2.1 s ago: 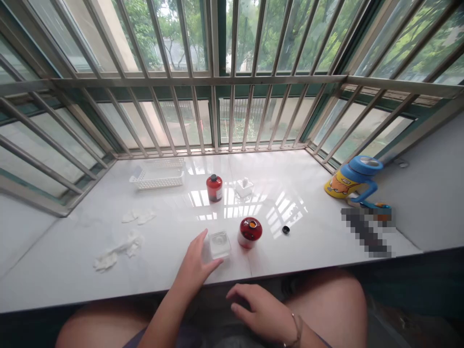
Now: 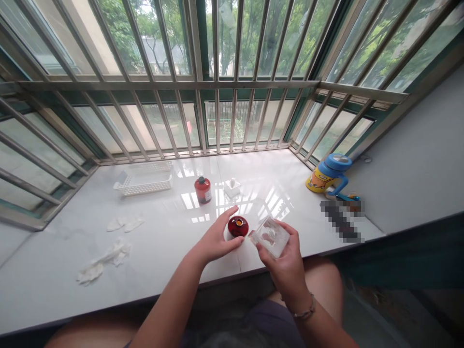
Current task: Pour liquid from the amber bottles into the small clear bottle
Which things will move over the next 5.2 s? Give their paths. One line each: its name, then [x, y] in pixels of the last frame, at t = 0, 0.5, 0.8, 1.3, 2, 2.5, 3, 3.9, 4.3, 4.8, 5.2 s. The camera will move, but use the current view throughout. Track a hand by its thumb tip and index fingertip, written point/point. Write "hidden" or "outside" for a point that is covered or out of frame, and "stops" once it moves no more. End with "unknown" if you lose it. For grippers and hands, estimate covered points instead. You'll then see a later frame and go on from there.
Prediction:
small clear square bottle: [271, 237] [263, 239] [252, 241] [243, 245] [240, 250] [237, 252] [239, 255] stops
amber bottle: [237, 228] [217, 237] [213, 241] [206, 245] [205, 252] [208, 258] [212, 261] [218, 265] stops
left hand: [241, 239]/[239, 209] [227, 242]/[220, 225] [220, 252]/[211, 228] [218, 255]/[203, 231] [216, 269]/[201, 236] [216, 273]/[210, 240] [220, 279]/[213, 243] [229, 286]/[220, 248] stops
right hand: [259, 243]/[275, 224] [253, 248]/[266, 226] [242, 251]/[254, 228] [238, 256]/[244, 233] [237, 266]/[240, 235] [234, 268]/[235, 237] [238, 272]/[233, 242] [244, 279]/[231, 247] stops

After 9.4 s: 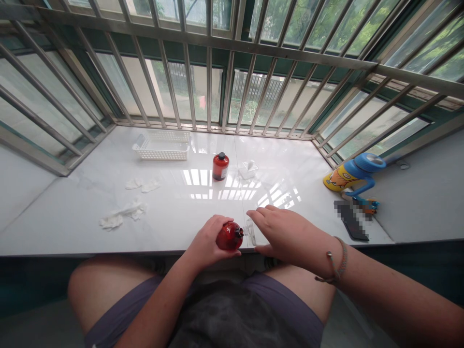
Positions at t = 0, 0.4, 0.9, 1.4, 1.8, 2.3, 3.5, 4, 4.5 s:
right hand: [259, 248]/[252, 225] [260, 247]/[252, 224] [260, 248]/[252, 224] [261, 243]/[252, 223] [264, 239]/[252, 223] [264, 237]/[251, 223] [259, 228]/[248, 219] [259, 225]/[245, 215] [258, 223]/[243, 214]

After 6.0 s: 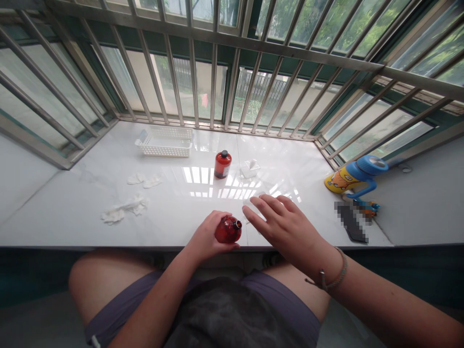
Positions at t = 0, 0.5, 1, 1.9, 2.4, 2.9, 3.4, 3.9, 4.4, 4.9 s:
small clear square bottle: [252, 215] [252, 213] [250, 213] [247, 211] [242, 211] [242, 207] [242, 207] [237, 207] [238, 207] [243, 206]
amber bottle: [228, 230] [228, 229] [228, 230] [228, 228] [231, 229] [236, 224] [239, 223] stops
left hand: [238, 247]/[233, 217] [238, 247]/[233, 217] [238, 246]/[232, 217] [238, 246]/[233, 217] [243, 246]/[235, 217] [249, 242]/[240, 210] [254, 241]/[243, 210] [252, 239]/[242, 209] [254, 240]/[244, 210] [256, 241]/[246, 209]
right hand: [260, 219]/[244, 210] [260, 219]/[244, 211] [260, 219]/[243, 211] [256, 218]/[242, 210] [255, 219]/[241, 211] [261, 212]/[245, 204] [267, 210]/[246, 202] [266, 211]/[246, 202] [265, 212]/[246, 204] [263, 213]/[246, 207]

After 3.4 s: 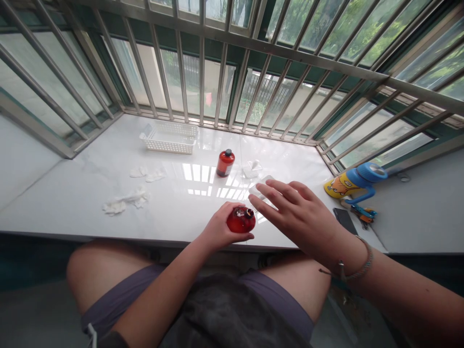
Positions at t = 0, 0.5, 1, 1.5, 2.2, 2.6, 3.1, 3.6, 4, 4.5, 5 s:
amber bottle: [241, 220] [239, 220] [241, 220] [242, 220] [219, 194] [217, 184] [221, 185] [225, 189] [237, 200] stops
small black bottle cap: hidden hidden hidden hidden hidden hidden [285, 212] [268, 200] [245, 194] [238, 197] [241, 196]
left hand: [254, 239]/[245, 208] [253, 237]/[243, 207] [255, 238]/[246, 208] [256, 239]/[247, 208] [231, 203]/[221, 184] [228, 191]/[217, 175] [230, 194]/[212, 168] [235, 193]/[228, 180] [241, 209]/[242, 195] stops
right hand: [270, 208]/[251, 200] [269, 209]/[251, 200] [269, 210]/[250, 201] [266, 211]/[250, 204] [256, 204]/[261, 189] [255, 205]/[258, 187] [280, 213]/[279, 207] [260, 204]/[265, 192] [239, 202]/[237, 193] [233, 203]/[234, 197] [237, 201]/[235, 192]

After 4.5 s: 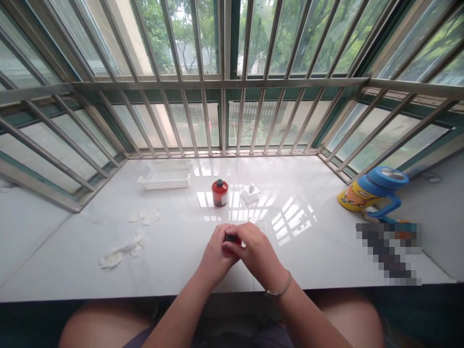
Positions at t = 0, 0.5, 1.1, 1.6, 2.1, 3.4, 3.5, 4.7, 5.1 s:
small clear square bottle: [258, 229] [258, 229] [258, 229] [258, 229] [258, 229] [258, 229] [258, 229] [272, 253] [244, 291]
white pump dispenser top: [127, 247] [127, 247] [127, 247] [127, 247] [127, 247] [127, 247] [127, 247] [149, 230] [184, 270]
left hand: [237, 248]/[236, 230] [239, 246]/[238, 230] [239, 248]/[238, 232] [242, 248]/[238, 228] [242, 250]/[236, 228] [202, 246]/[193, 224] [173, 235]/[171, 226] [154, 236]/[149, 228] [190, 276]/[187, 260]
right hand: [228, 243]/[227, 237] [231, 241]/[226, 232] [234, 242]/[234, 229] [232, 244]/[238, 228] [237, 247]/[246, 234] [255, 241]/[259, 240] [267, 239]/[269, 239] [269, 262]/[283, 240] [238, 308]/[253, 272]

